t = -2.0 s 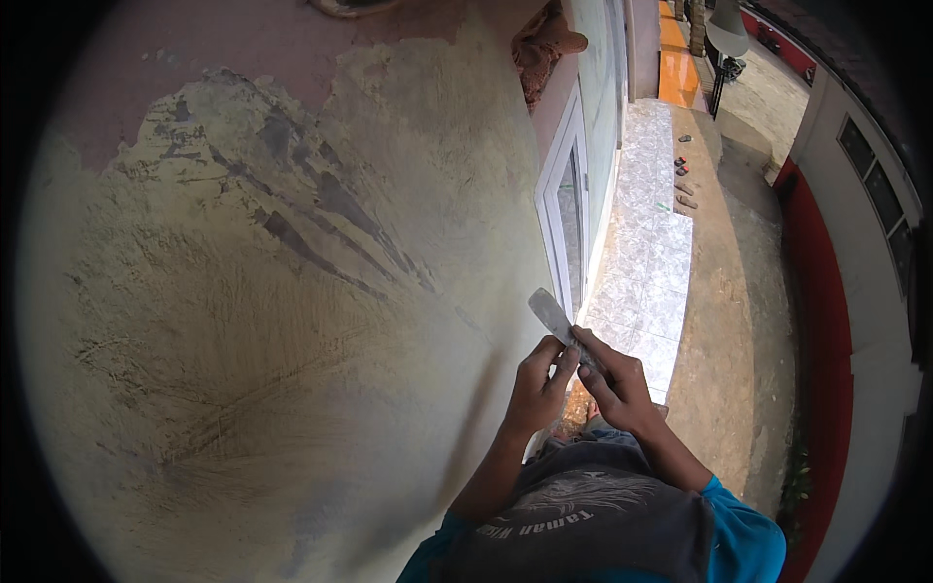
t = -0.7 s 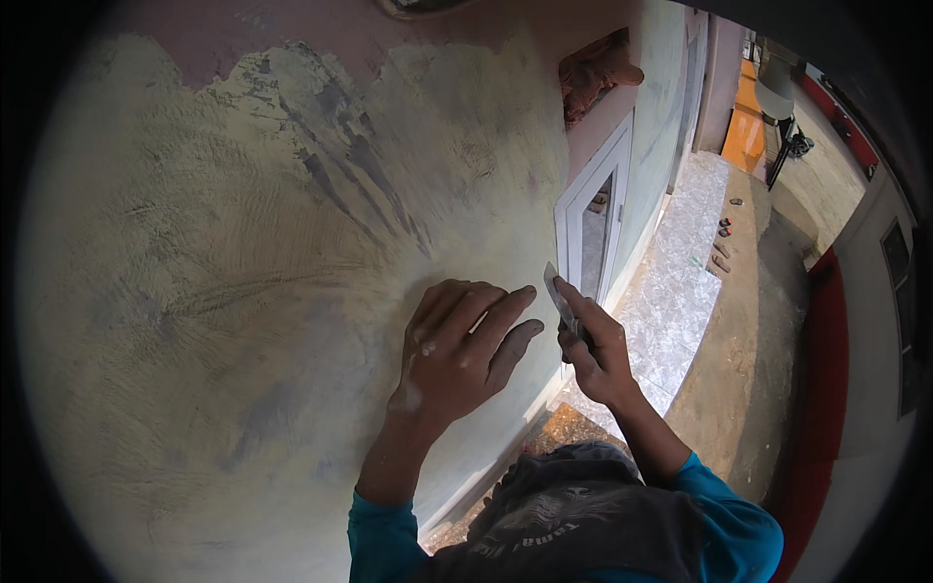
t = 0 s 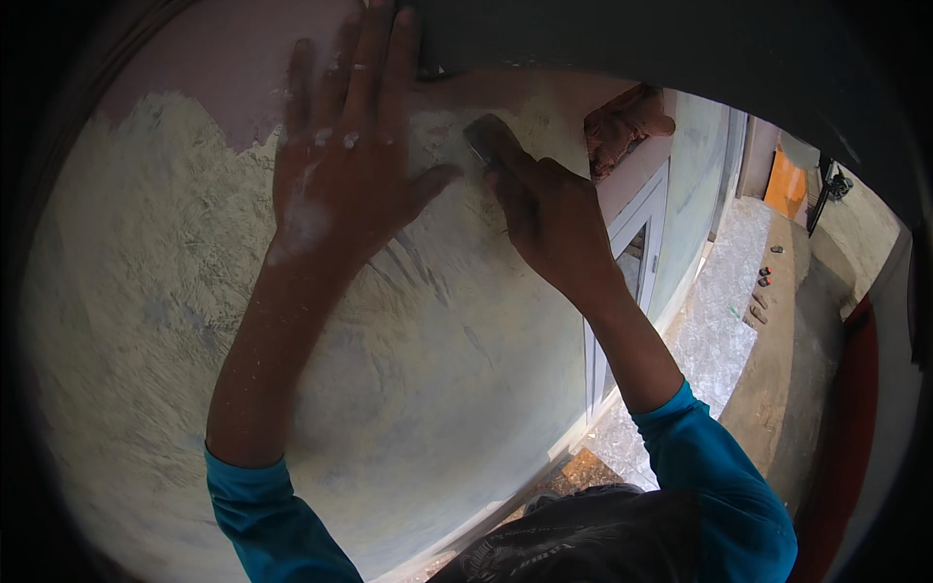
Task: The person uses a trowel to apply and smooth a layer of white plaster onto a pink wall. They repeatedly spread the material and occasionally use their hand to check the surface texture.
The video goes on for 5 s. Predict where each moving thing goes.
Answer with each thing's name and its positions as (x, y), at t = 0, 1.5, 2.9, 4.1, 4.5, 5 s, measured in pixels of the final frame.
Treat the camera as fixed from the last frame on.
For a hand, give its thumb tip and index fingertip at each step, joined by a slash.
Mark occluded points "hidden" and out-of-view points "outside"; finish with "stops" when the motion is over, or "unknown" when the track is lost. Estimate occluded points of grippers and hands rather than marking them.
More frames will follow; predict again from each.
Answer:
metal putty knife with dark handle: (507, 163) (495, 156) (521, 135) (532, 160) (532, 138) (538, 143)
left hand: (452, 157)/(406, 5) (448, 165)/(404, 14) (441, 168)/(406, 27) (498, 236)/(472, 135) (499, 248)/(481, 153) (499, 248)/(479, 152)
right hand: (501, 177)/(492, 131) (491, 161)/(484, 119) (504, 140)/(499, 103) (522, 156)/(518, 125) stops

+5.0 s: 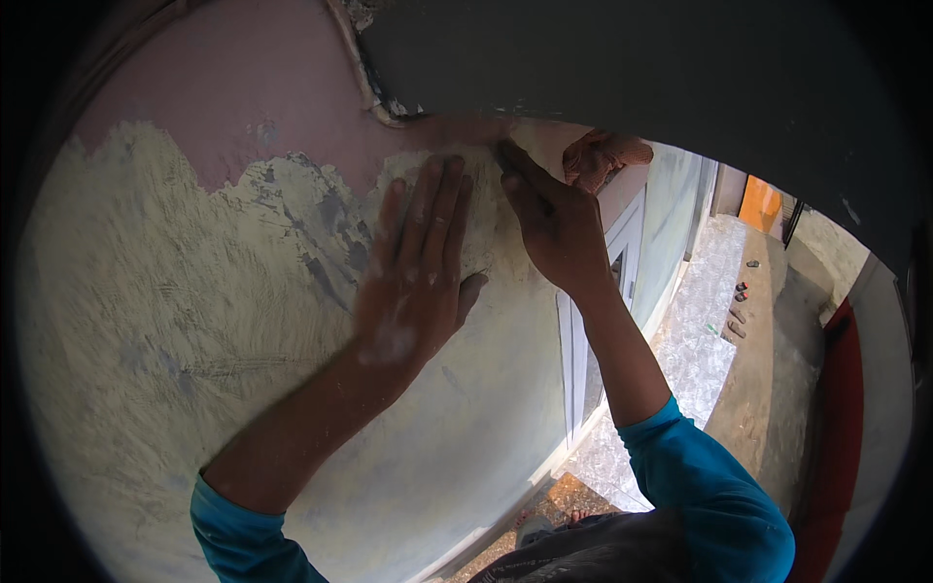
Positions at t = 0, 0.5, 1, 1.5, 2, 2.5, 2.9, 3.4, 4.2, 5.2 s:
metal putty knife with dark handle: (522, 172) (518, 186) (539, 160) (556, 260) (481, 337) (412, 243) (376, 198) (439, 269) (421, 199) (360, 228)
left hand: (481, 281)/(462, 182) (484, 276)/(470, 184) (496, 275)/(477, 182) (486, 254)/(492, 181) (411, 269)/(425, 226) (328, 245)/(249, 133) (315, 247)/(236, 140) (319, 249)/(248, 143) (322, 244)/(252, 138) (311, 239)/(232, 137)
right hand: (511, 185)/(505, 154) (515, 168)/(509, 135) (526, 165)/(519, 130) (534, 259)/(524, 215) (521, 379)/(498, 327) (478, 322)/(460, 277) (418, 279)/(407, 231) (443, 276)/(445, 213) (471, 275)/(470, 225) (380, 230)/(382, 171)

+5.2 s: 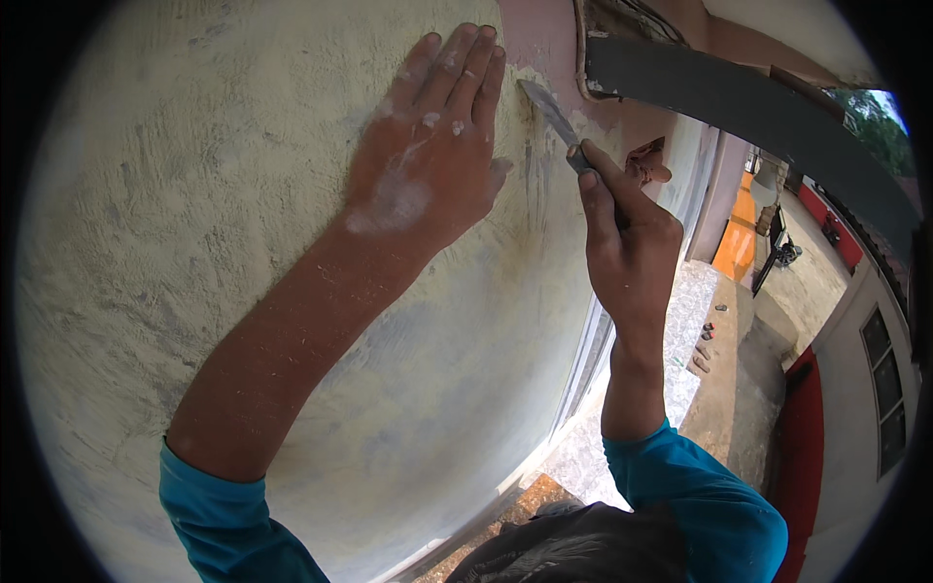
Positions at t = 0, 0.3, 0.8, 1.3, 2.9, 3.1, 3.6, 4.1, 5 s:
metal putty knife with dark handle: (573, 149) (617, 162) (574, 87) (569, 132) (537, 165) (532, 187) (530, 179) (538, 171) (534, 167)
left hand: (498, 152)/(495, 53) (492, 152)/(495, 53) (497, 149)/(492, 49) (494, 143)/(480, 40) (538, 167)/(554, 151) (536, 175)/(551, 159) (531, 180)/(548, 163) (542, 175)/(551, 163) (545, 177)/(556, 163)
right hand: (599, 151)/(597, 123) (621, 164)/(619, 137) (597, 123)/(597, 94) (570, 157)/(570, 129) (557, 217)/(553, 174) (554, 209)/(548, 168) (552, 208)/(549, 172) (556, 208)/(554, 171) (557, 190)/(552, 158)

